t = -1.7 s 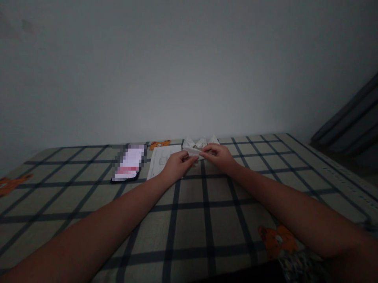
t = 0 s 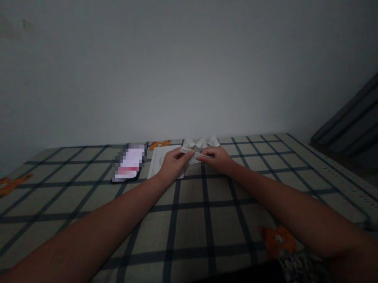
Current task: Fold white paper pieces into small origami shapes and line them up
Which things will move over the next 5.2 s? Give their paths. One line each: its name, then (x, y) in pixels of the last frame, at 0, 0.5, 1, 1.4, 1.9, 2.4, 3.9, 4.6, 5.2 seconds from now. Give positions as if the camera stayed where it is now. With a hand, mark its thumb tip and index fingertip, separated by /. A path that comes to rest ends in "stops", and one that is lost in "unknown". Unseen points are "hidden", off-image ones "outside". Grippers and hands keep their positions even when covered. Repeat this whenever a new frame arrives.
left hand: (194, 154)/(194, 154) (193, 154)/(193, 155) (187, 149)/(193, 153) (184, 147)/(189, 150) (197, 157)/(194, 159) (195, 156)/(193, 158) (195, 155)/(195, 155) (191, 150)/(191, 147) (194, 153)/(192, 148)
right hand: (198, 158)/(201, 161) (198, 160)/(200, 162) (198, 159)/(200, 161) (198, 160)/(201, 162) (198, 160)/(200, 162) (200, 157)/(200, 159) (204, 152)/(203, 156) (201, 155)/(200, 156) (202, 156)/(199, 156)

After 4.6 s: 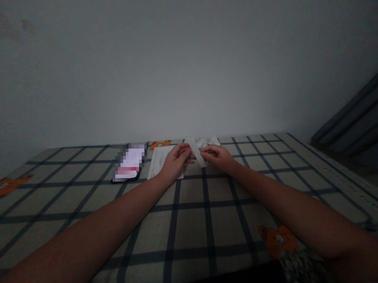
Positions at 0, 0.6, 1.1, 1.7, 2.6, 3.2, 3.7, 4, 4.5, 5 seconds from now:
white folded paper piece: (197, 153) (198, 155) (199, 154) (199, 154) (199, 155) (204, 157) (202, 160) (205, 163) (205, 164) (200, 157)
left hand: (191, 150)/(192, 147) (195, 153)/(192, 147) (197, 157)/(195, 150) (203, 165)/(198, 159) (198, 162)/(195, 143) (202, 168)/(203, 148) (196, 155)/(198, 154) (199, 158)/(202, 157) (199, 159)/(200, 159) (194, 153)/(194, 153)
right hand: (202, 155)/(200, 156) (202, 156)/(199, 156) (204, 158)/(200, 153) (203, 157)/(201, 151) (202, 160)/(199, 150) (206, 159)/(201, 150) (200, 162)/(199, 157) (202, 161)/(199, 156) (202, 162)/(199, 157) (208, 157)/(199, 148)

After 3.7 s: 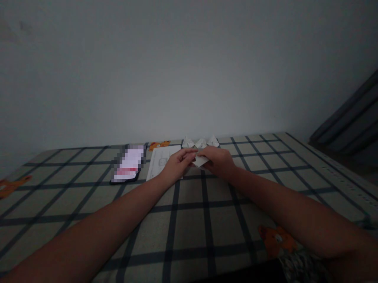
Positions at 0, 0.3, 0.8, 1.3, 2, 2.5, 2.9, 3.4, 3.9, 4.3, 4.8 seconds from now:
white folded paper piece: (201, 160) (204, 163) (204, 164) (199, 157) (198, 156) (196, 155) (194, 157) (197, 152) (197, 154) (198, 155) (199, 157)
left hand: (195, 155)/(197, 154) (198, 158)/(201, 157) (197, 160)/(199, 159) (193, 153)/(193, 154) (195, 157)/(194, 154) (194, 159)/(193, 152) (186, 149)/(188, 144) (192, 154)/(191, 144) (196, 159)/(197, 149) (196, 159)/(194, 155) (196, 159)/(196, 157)
right hand: (199, 162)/(198, 158) (201, 161)/(198, 156) (201, 162)/(198, 157) (207, 157)/(198, 148) (202, 155)/(201, 155) (203, 157)/(200, 156) (205, 158)/(200, 157) (205, 152)/(203, 148) (200, 156)/(201, 154) stops

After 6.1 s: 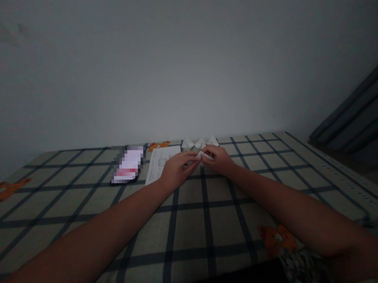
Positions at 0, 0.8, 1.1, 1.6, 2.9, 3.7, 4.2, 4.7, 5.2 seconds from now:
white folded paper piece: (201, 156) (195, 156) (196, 161) (195, 161) (197, 155) stops
left hand: (197, 164)/(199, 161) (192, 156)/(194, 158) (194, 159)/(193, 164) (194, 159)/(192, 164) (194, 156)/(195, 153) (193, 154)/(194, 152) (192, 154)/(193, 155) (194, 155)/(192, 154) (196, 159)/(191, 158)
right hand: (202, 157)/(202, 158) (200, 159)/(197, 156) (201, 159)/(199, 158) (200, 161)/(198, 161) (202, 151)/(201, 155) (198, 160)/(202, 162) (197, 164)/(195, 162) stops

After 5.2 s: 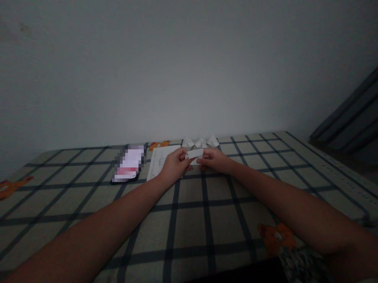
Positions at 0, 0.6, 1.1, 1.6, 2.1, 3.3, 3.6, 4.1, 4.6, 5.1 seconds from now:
left hand: (196, 158)/(191, 158) (195, 155)/(195, 158) (192, 153)/(195, 154) (192, 153)/(195, 150) (192, 154)/(195, 150) (195, 156)/(198, 154) (193, 155)/(195, 151) (195, 156)/(197, 153) (196, 157)/(196, 161) (197, 158)/(195, 157)
right hand: (197, 162)/(197, 161) (200, 153)/(201, 156) (202, 148)/(199, 152) (202, 148)/(199, 147) (203, 149)/(200, 147) (203, 148)/(202, 143) (204, 148)/(202, 143) (204, 150)/(205, 149) (205, 150)/(204, 145) (201, 159)/(197, 158)

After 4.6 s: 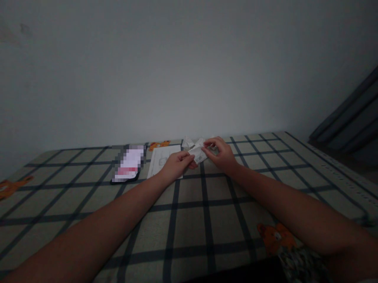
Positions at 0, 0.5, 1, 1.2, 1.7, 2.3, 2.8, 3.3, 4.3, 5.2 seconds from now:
white folded paper piece: (198, 153) (194, 151) (192, 147) (192, 147) (190, 146) (192, 147) (194, 149) stops
left hand: (196, 157)/(196, 161) (197, 158)/(195, 157) (193, 157)/(194, 149) (193, 155)/(194, 148) (191, 151)/(191, 147) (195, 154)/(194, 151) (195, 155)/(195, 158) (194, 153)/(194, 160) stops
right hand: (204, 150)/(204, 145) (201, 159)/(197, 158) (201, 158)/(198, 157) (200, 157)/(197, 157) (200, 152)/(199, 152) (200, 153)/(199, 155) (199, 154)/(201, 158) (198, 154)/(202, 159) (203, 147)/(203, 156) (201, 152)/(203, 158)

